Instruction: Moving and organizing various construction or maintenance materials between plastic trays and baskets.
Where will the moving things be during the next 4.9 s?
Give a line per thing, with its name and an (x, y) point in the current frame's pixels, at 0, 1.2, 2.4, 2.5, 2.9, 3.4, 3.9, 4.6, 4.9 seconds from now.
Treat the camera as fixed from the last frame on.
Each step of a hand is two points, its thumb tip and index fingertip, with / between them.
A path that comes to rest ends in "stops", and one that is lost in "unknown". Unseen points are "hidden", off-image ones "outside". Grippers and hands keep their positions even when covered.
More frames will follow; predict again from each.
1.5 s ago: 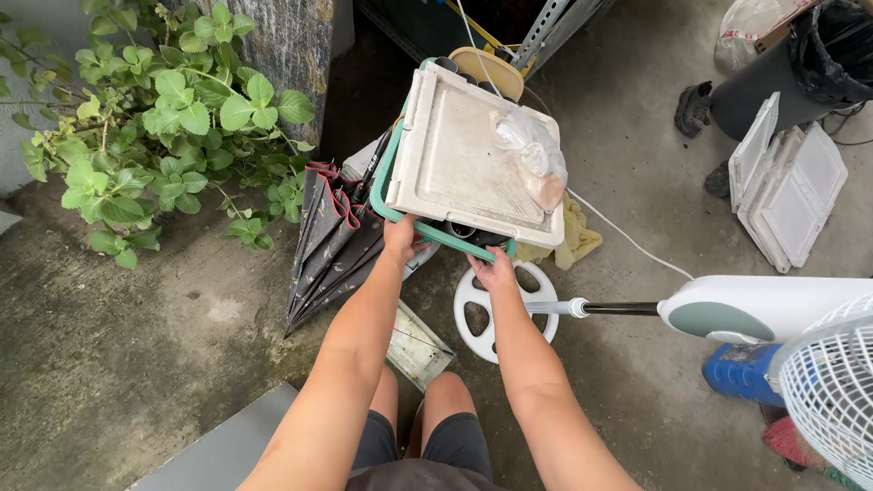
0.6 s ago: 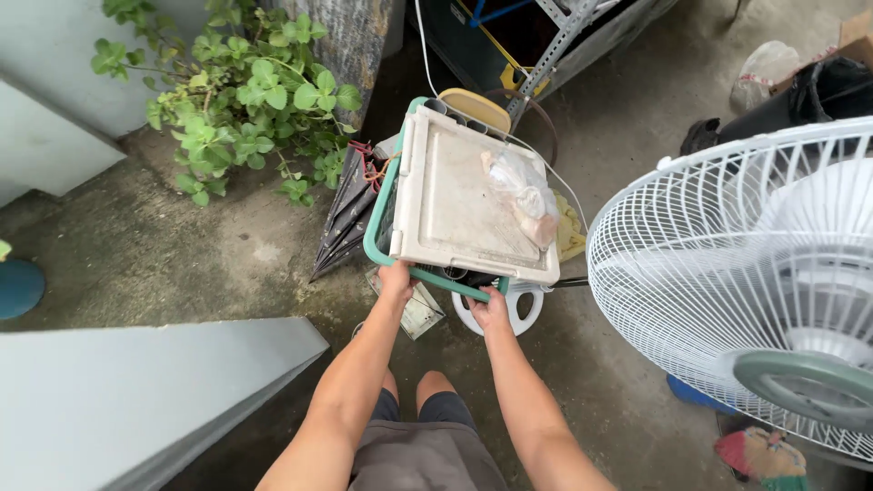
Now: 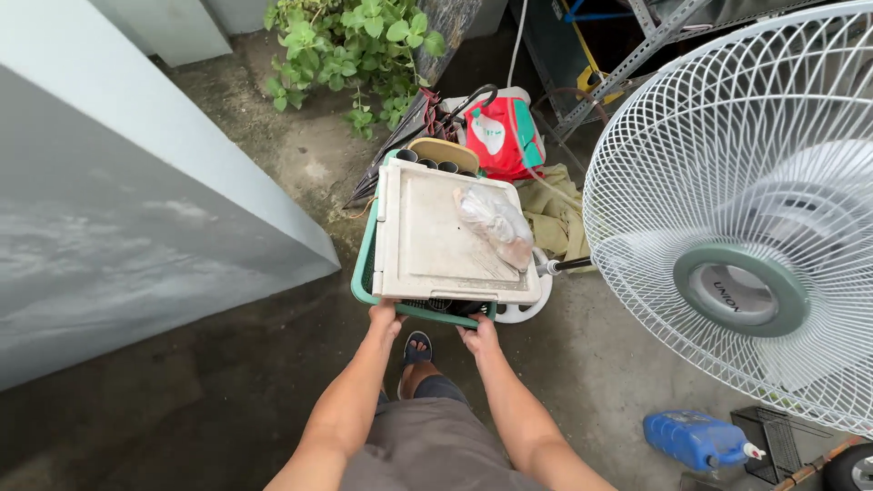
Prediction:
green basket of gray pipes: (431, 245) (216, 428) outside outside outside outside hidden hidden hidden
dirty white plastic lid: (453, 235) (210, 409) outside outside outside hidden hidden hidden hidden
left hand: (393, 286)/(397, 293) (275, 472)/(273, 462) outside outside outside outside unknown
right hand: (472, 313)/(469, 308) (308, 368)/(304, 366) outside outside outside outside outside unknown

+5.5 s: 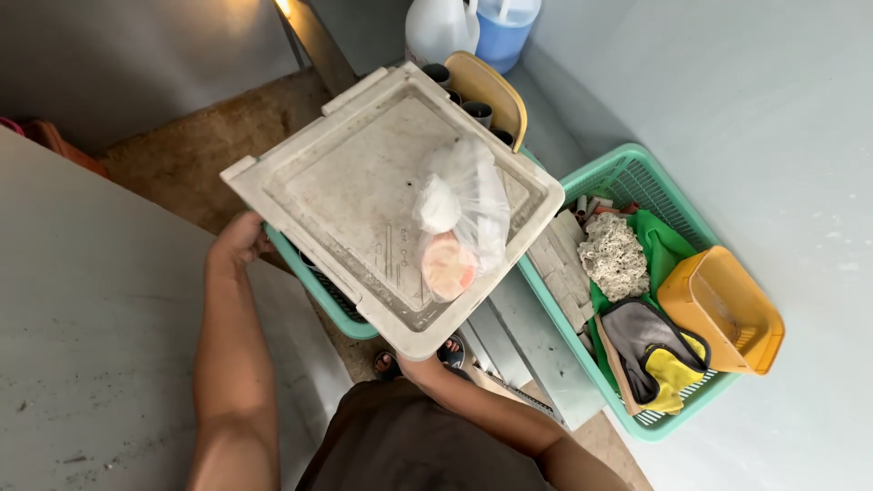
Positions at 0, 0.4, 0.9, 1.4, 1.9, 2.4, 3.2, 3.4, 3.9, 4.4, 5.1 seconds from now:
green basket of gray pipes: (393, 218) (407, 176) (427, 143) (457, 121) (488, 115) stops
dirty white plastic lid: (398, 205) (422, 170) (450, 133) (476, 116) (477, 106) (482, 106) (394, 79) (340, 87) (326, 182) (344, 246) (315, 174)
plastic bag with pink contents: (460, 218) (460, 218) (460, 218) (460, 218) (460, 218) (553, 99) (686, 108) (645, 87) (615, 83) (609, 179) (609, 179)
left hand: (274, 203)/(284, 208) (311, 169)/(321, 179) (350, 146)/(349, 142) (382, 131)/(377, 116) (401, 153)/(391, 137) (455, 142)/(437, 127) (344, 147)/(331, 127) (306, 182)/(306, 165) (328, 255)/(329, 246) (329, 250)/(333, 248) (315, 189)/(300, 174)
right hand: (390, 332)/(387, 319) (402, 271)/(406, 256) (425, 229)/(432, 216) (451, 199)/(459, 193) (472, 248)/(472, 240) (519, 131)/(570, 100) (674, 127)/(689, 113) (629, 105)/(642, 92) (611, 97)/(622, 89) (537, 144)/(538, 83) (495, 37)/(505, 37)

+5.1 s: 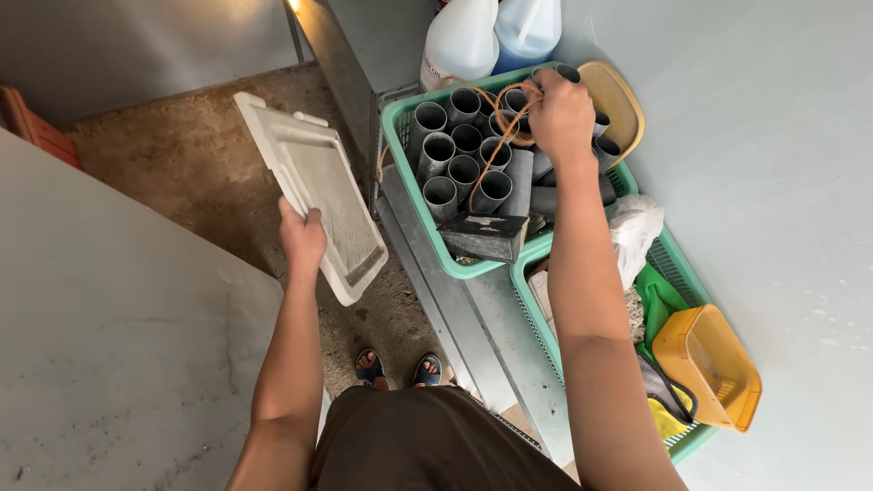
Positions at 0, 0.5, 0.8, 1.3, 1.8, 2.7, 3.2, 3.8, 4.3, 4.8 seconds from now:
green basket of gray pipes: (491, 164) (491, 164) (491, 164) (491, 164) (491, 164) (491, 164) (491, 164) (498, 243) (498, 235) (471, 235)
dirty white plastic lid: (314, 194) (316, 191) (366, 238) (361, 270) (352, 286) (356, 273) (348, 276) (344, 289) (346, 297) (346, 307)
orange cord: (507, 123) (526, 89) (454, 203) (398, 263) (436, 243) (518, 196) (409, 163) stops
black and beige block: (484, 237) (484, 237) (463, 280) (440, 316) (374, 326) stops
left hand: (313, 211)/(298, 194) (313, 213)/(295, 192) (369, 248)/(349, 234) (343, 287)/(340, 276) (304, 312)/(309, 299) (293, 291)/(298, 280) (296, 272)/(309, 269) (301, 271)/(319, 273) (301, 282)/(316, 284) (298, 290)/(314, 291)
right hand: (525, 92)/(534, 93) (595, 27)/(591, 27) (465, 223)/(454, 200) (386, 304)/(372, 286) (454, 198)/(434, 195) (538, 183)/(540, 180) (589, 236)/(589, 233) (549, 312)/(554, 316) (541, 299)/(550, 302) (560, 318)/(564, 308)

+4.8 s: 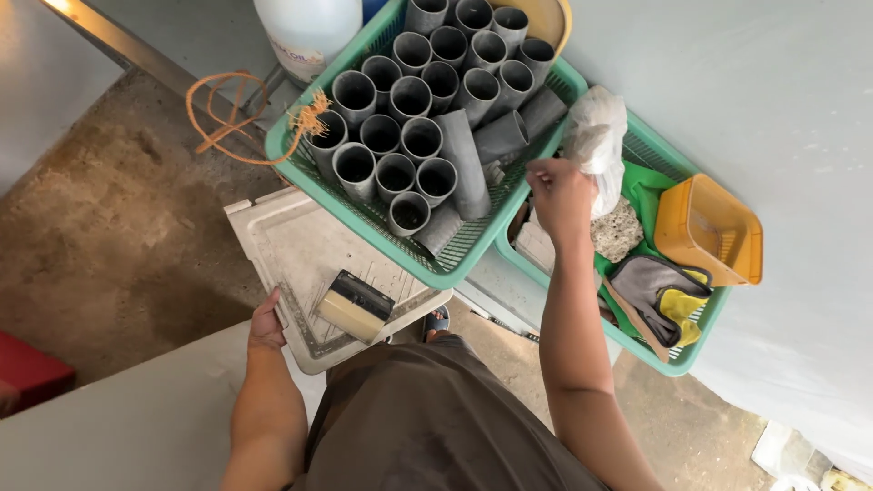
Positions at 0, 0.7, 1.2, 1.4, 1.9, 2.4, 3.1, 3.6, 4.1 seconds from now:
dirty white plastic lid: (333, 276) (408, 364) (436, 428) (446, 428) (451, 419) (387, 376) (326, 351) (356, 349) (390, 367)
orange cord: (248, 120) (248, 120) (248, 120) (248, 120) (248, 120) (394, 260) (437, 302) (458, 344) (456, 414)
left hand: (276, 285)/(294, 278) (353, 404)/(366, 391) (380, 451)/(392, 434) (394, 459)/(406, 443) (430, 469)/(435, 449) (377, 432)/(380, 411) (320, 404)/(325, 378) (344, 399)/(351, 377) (370, 417)/(378, 402)
right hand: (531, 176)/(531, 165) (571, 347)/(572, 339) (519, 450)/(514, 432) (516, 448)/(512, 429) (511, 407)/(506, 372) (506, 367)/(501, 373) (424, 338)/(413, 326) (450, 359)/(446, 357) (462, 397)/(445, 381)

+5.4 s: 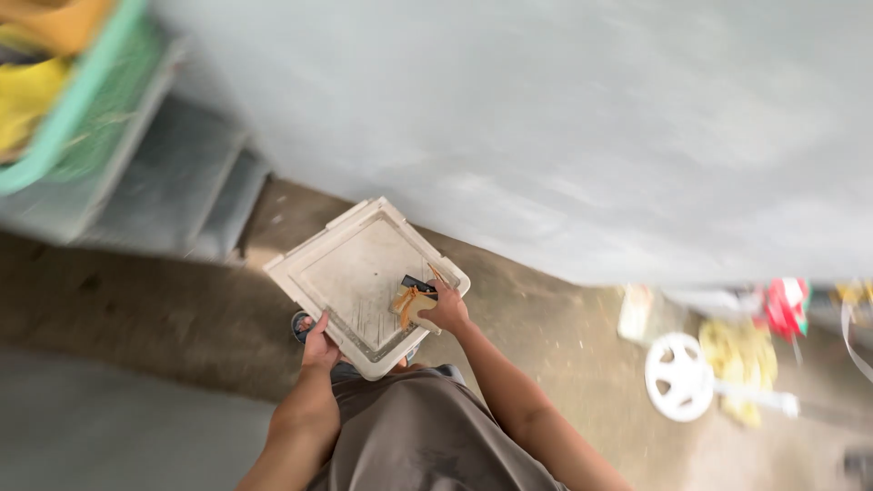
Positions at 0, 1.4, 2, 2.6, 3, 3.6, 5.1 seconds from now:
dirty white plastic lid: (368, 284) (731, 392) (831, 442) outside outside outside outside
orange cord: (409, 303) outside outside outside outside outside outside
black and beige block: (420, 300) outside outside outside outside outside outside
left hand: (324, 307)/(338, 303) (726, 381)/(716, 377) (852, 446)/(845, 440) outside outside outside outside
right hand: (419, 315)/(429, 283) (763, 485)/outside (868, 469)/outside outside outside outside outside

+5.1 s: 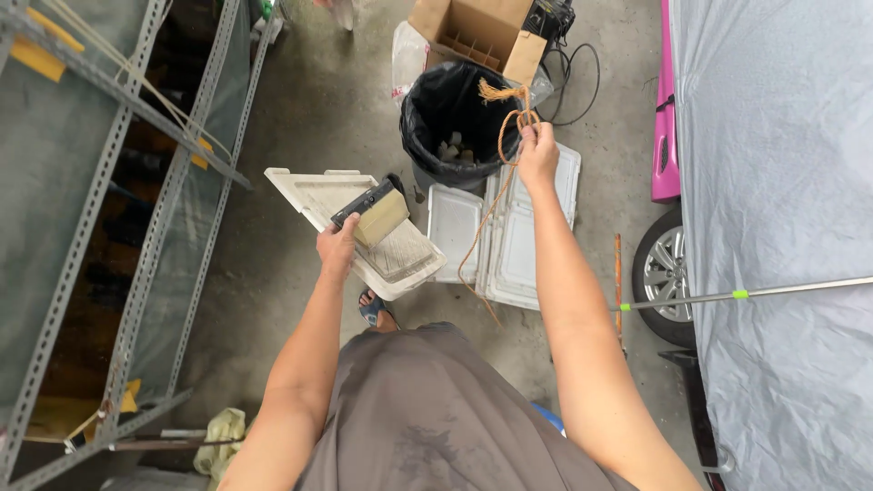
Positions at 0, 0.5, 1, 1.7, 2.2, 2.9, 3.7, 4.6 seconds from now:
dirty white plastic lid: (360, 229) (363, 214) (376, 198) (329, 233) (344, 209) (426, 171) (376, 103) hidden
orange cord: (510, 136) (562, 97) hidden hidden hidden hidden hidden hidden
black and beige block: (372, 213) (377, 199) (403, 198) (466, 217) hidden hidden hidden hidden
left hand: (356, 215)/(348, 223) (360, 202)/(356, 209) (395, 225)/(380, 211) (337, 255)/(322, 232) (335, 235)/(324, 209) (409, 212)/(408, 194) (425, 149)/(436, 172) (453, 353)/(437, 365)
right hand: (526, 124)/(526, 130) (579, 96)/(574, 105) (446, 199)/(470, 174) (488, 235)/(491, 220) (425, 260)/(425, 267) (444, 226)/(443, 226) (412, 157)/(420, 148) (387, 325)/(382, 341)

